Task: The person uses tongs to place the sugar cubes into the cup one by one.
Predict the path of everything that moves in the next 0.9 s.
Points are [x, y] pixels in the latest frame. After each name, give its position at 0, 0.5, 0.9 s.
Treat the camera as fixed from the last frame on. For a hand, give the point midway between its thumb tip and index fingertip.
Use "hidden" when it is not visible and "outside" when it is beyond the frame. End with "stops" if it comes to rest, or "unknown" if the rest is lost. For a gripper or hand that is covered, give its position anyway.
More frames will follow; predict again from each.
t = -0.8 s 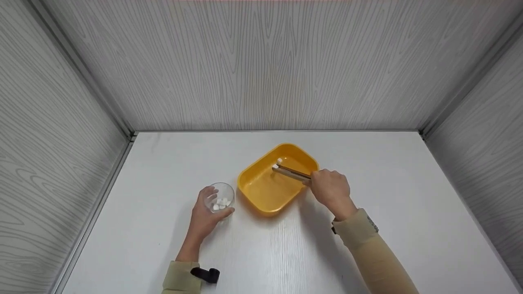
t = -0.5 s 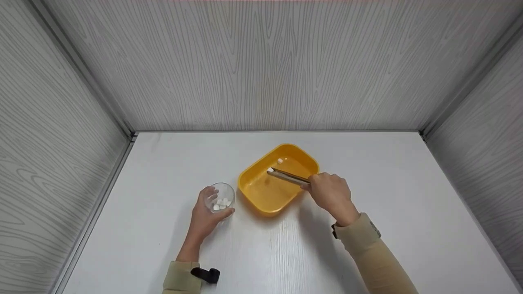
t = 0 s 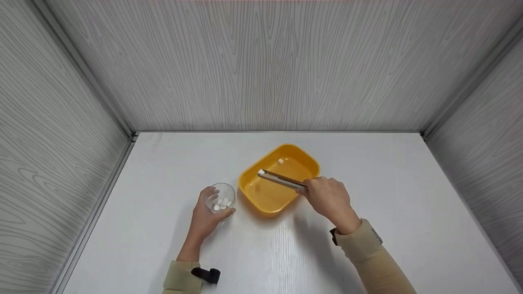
metal tongs: [286, 181] [266, 189] [255, 192]
white sugar cube: [261, 172] [239, 181] hidden
right hand: [299, 189] [284, 197] [271, 200]

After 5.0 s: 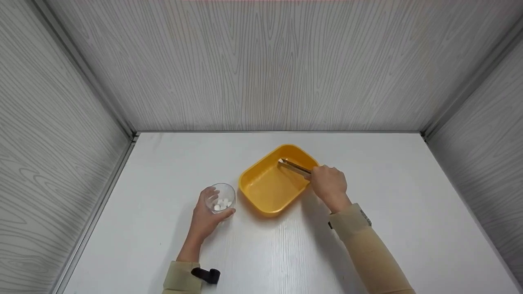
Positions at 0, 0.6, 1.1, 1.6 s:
metal tongs: [298, 168] [295, 174] [286, 177] [271, 184]
white sugar cube: [280, 161] [275, 165] [262, 166] [244, 174]
right hand: [307, 174] [305, 180] [298, 185] [286, 194]

